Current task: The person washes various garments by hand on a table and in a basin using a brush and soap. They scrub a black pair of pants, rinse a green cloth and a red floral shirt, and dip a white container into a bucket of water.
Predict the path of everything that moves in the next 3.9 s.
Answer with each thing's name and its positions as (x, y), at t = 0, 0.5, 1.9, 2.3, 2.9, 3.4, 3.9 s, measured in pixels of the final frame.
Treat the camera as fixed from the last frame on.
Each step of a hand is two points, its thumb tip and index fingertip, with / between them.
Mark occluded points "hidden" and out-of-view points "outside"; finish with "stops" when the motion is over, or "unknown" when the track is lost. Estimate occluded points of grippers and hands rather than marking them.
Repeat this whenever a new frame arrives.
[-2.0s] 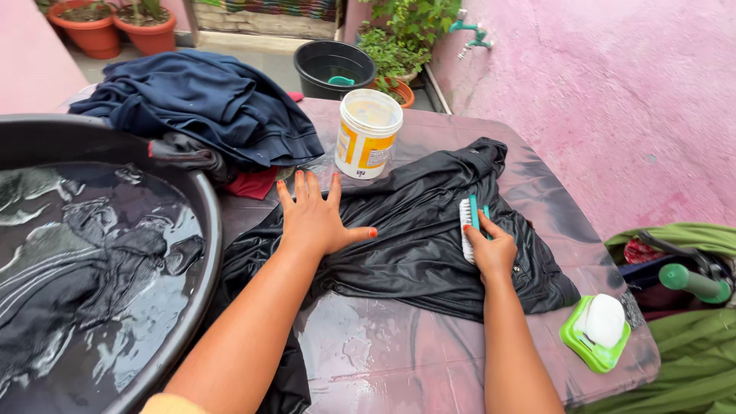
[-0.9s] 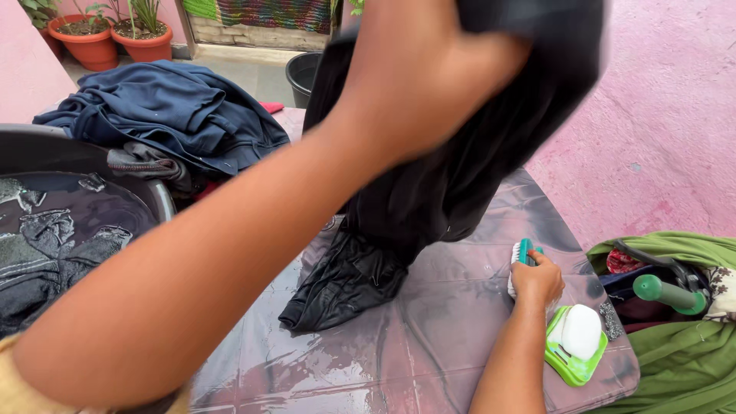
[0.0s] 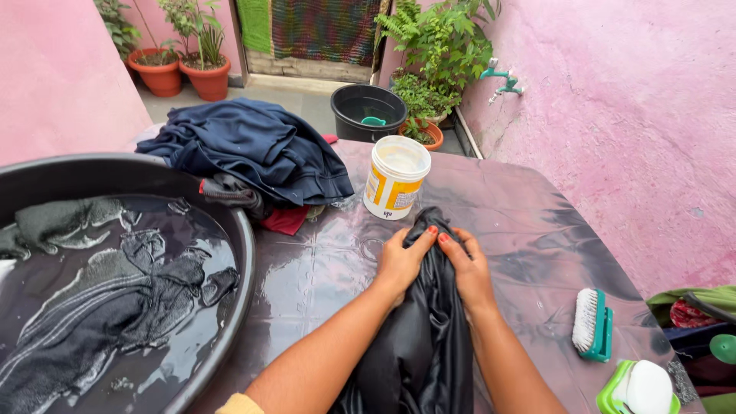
black pants with tan label: (420, 316) (417, 297) (428, 312) (436, 316) (443, 287) (442, 351) (344, 98)
left hand: (434, 228)/(422, 227) (414, 289)/(402, 269) (416, 395)/(431, 336) (453, 290)/(440, 278) (438, 236)/(428, 242) (442, 340)/(433, 269) (326, 94)/(321, 14)
right hand: (448, 238)/(447, 227) (448, 272)/(449, 279) (437, 404)/(447, 332) (465, 308)/(464, 295) (462, 261)/(459, 254) (467, 320)/(478, 286) (385, 101)/(401, 77)

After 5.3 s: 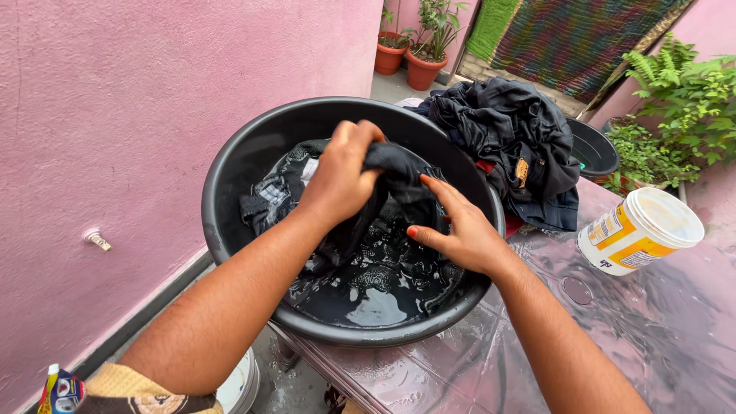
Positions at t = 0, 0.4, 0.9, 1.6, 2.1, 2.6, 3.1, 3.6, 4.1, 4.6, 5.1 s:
dark pants with white stitching: (385, 190) (306, 148) (377, 139) (425, 139) (432, 148) (610, 240) (701, 288) (619, 309) (687, 387) outside (706, 410)
left hand: (377, 170)/(377, 144) (281, 96)/(246, 77) (344, 100)/(324, 72) (413, 158)/(406, 159) (418, 176)/(397, 165) (579, 225)/(573, 190) (599, 202)/(601, 189) (532, 315)/(522, 284) (534, 304)/(548, 285) (564, 287)/(575, 275) (578, 335)/(586, 328)
right hand: (413, 236)/(424, 178) (355, 243)/(366, 160) (392, 162)/(404, 133) (437, 149)/(435, 142) (446, 155)/(452, 141) (674, 272)/(694, 238) outside (630, 339)/(633, 348) outside outside outside

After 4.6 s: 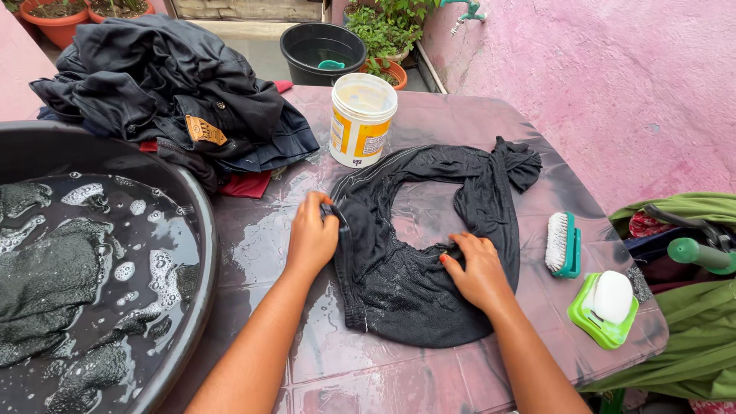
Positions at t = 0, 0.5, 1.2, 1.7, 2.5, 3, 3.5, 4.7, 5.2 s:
dark pants with white stitching: (425, 270) (422, 267) (422, 267) (388, 259) (375, 237) stops
white soap bar: (613, 296) (584, 259) (614, 261) (425, 234) (397, 239) (401, 244) (401, 244) (383, 270) (388, 243)
white and yellow plastic container: (361, 121) (361, 121) (361, 121) (361, 121) (360, 118) (379, 157) (346, 114) (335, 125) (335, 125)
left hand: (323, 215)/(323, 198) (340, 262)/(342, 250) (376, 306)/(357, 287) (348, 319)/(315, 295) (374, 140)/(342, 102) (372, 186)/(360, 177) (361, 143)/(342, 128) (365, 350)/(317, 278) (362, 341)/(314, 276)
right hand: (446, 257)/(453, 239) (571, 260)/(582, 243) (598, 263)/(611, 247) (419, 233)/(421, 221) (377, 247)/(380, 227) (397, 219)/(391, 215) (354, 256)/(346, 249) (388, 285)/(388, 267) (385, 244)/(389, 234)

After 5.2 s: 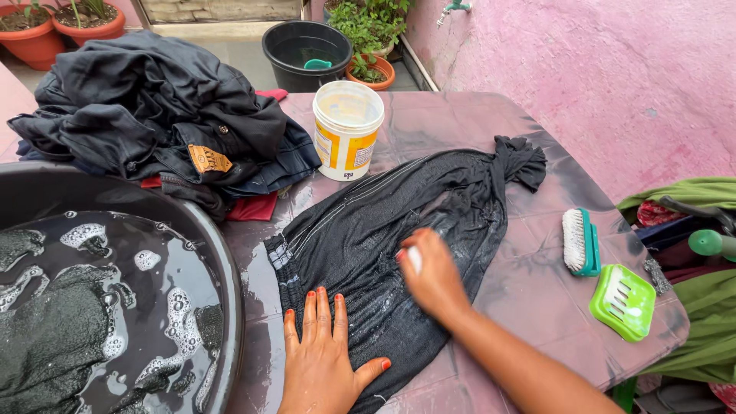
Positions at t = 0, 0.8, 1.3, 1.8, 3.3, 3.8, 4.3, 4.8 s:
dark pants with white stitching: (391, 253) (391, 253) (391, 253) (391, 253) (391, 253) (391, 253) (386, 270) (345, 257)
white soap bar: (414, 260) (341, 312) (435, 188) hidden (371, 335) (508, 224) (436, 264) (498, 262)
left hand: (387, 362)/(334, 293) (350, 322)/(334, 318) (349, 317)/(332, 300) (347, 314)/(307, 272) (338, 315)/(306, 279) (438, 287)/(418, 246) (323, 294)/(316, 286) (370, 320)/(352, 289)
right hand: (406, 258)/(410, 247) (345, 319)/(317, 295) (420, 191)/(423, 180) (428, 177)/(427, 168) (376, 346)/(372, 327) (500, 227)/(502, 213) (429, 266)/(424, 250) (455, 199)/(438, 184)

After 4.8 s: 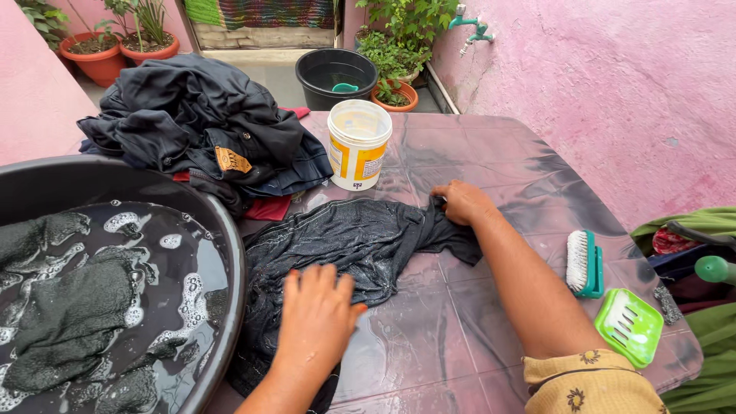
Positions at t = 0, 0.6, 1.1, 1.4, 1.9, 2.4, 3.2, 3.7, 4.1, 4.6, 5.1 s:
dark pants with white stitching: (339, 253) (367, 257) (378, 278) (372, 277) (379, 259) stops
white soap bar: (478, 261) (551, 263) (522, 245) (500, 214) (513, 215) (518, 253) (403, 224) (559, 220) (616, 304) (626, 313) (626, 313)
left hand: (353, 309)/(338, 279) (361, 320)/(357, 301) (353, 300)/(352, 293) (329, 249)/(330, 243) (355, 261)/(347, 248) (390, 339)/(371, 266) (394, 343)/(373, 269) (395, 342)/(379, 268) (374, 336)/(359, 265) (384, 323)/(377, 261) (392, 340)/(366, 283)
right hand: (450, 204)/(435, 189) (542, 266)/(538, 251) (524, 258)/(519, 242) (498, 218)/(490, 206) (506, 220)/(504, 214) (496, 247)/(514, 237) (401, 239)/(398, 222) (545, 226)/(552, 209) (654, 281)/(646, 282) (360, 294)/(380, 256) (359, 271)/(377, 241)

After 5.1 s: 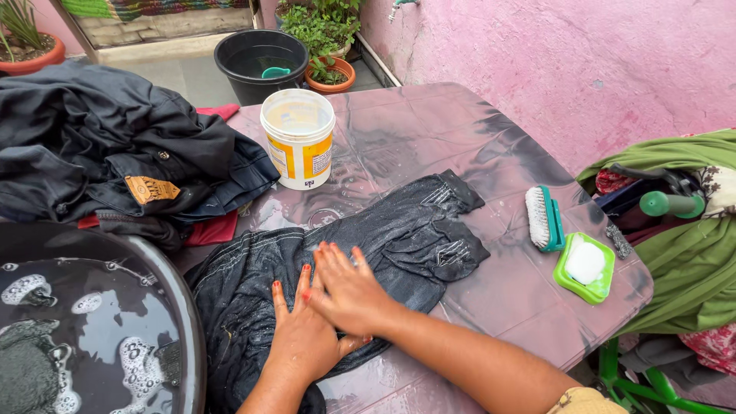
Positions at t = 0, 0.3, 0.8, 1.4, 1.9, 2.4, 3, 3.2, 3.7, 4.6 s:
teal scrub brush: (544, 217) (544, 217) (544, 217) (544, 217) (520, 208) (399, 254) (445, 176) (367, 225) (352, 222) (506, 170)
left hand: (370, 342)/(333, 286) (371, 341)/(340, 273) (368, 342)/(338, 279) (367, 333)/(350, 280) (377, 302)/(343, 267) (365, 338)/(333, 285) (366, 339)/(335, 280) (367, 337)/(336, 278) (371, 335)/(341, 274) (418, 283)/(399, 242)
right hand: (324, 275)/(338, 239) (433, 196)/(448, 174) (409, 242)/(429, 215) (419, 273)/(426, 241) (512, 215)/(524, 202) (424, 283)/(407, 256) (450, 205)/(438, 183) (402, 253)/(387, 229) (392, 245)/(373, 218) (496, 182)/(513, 163)

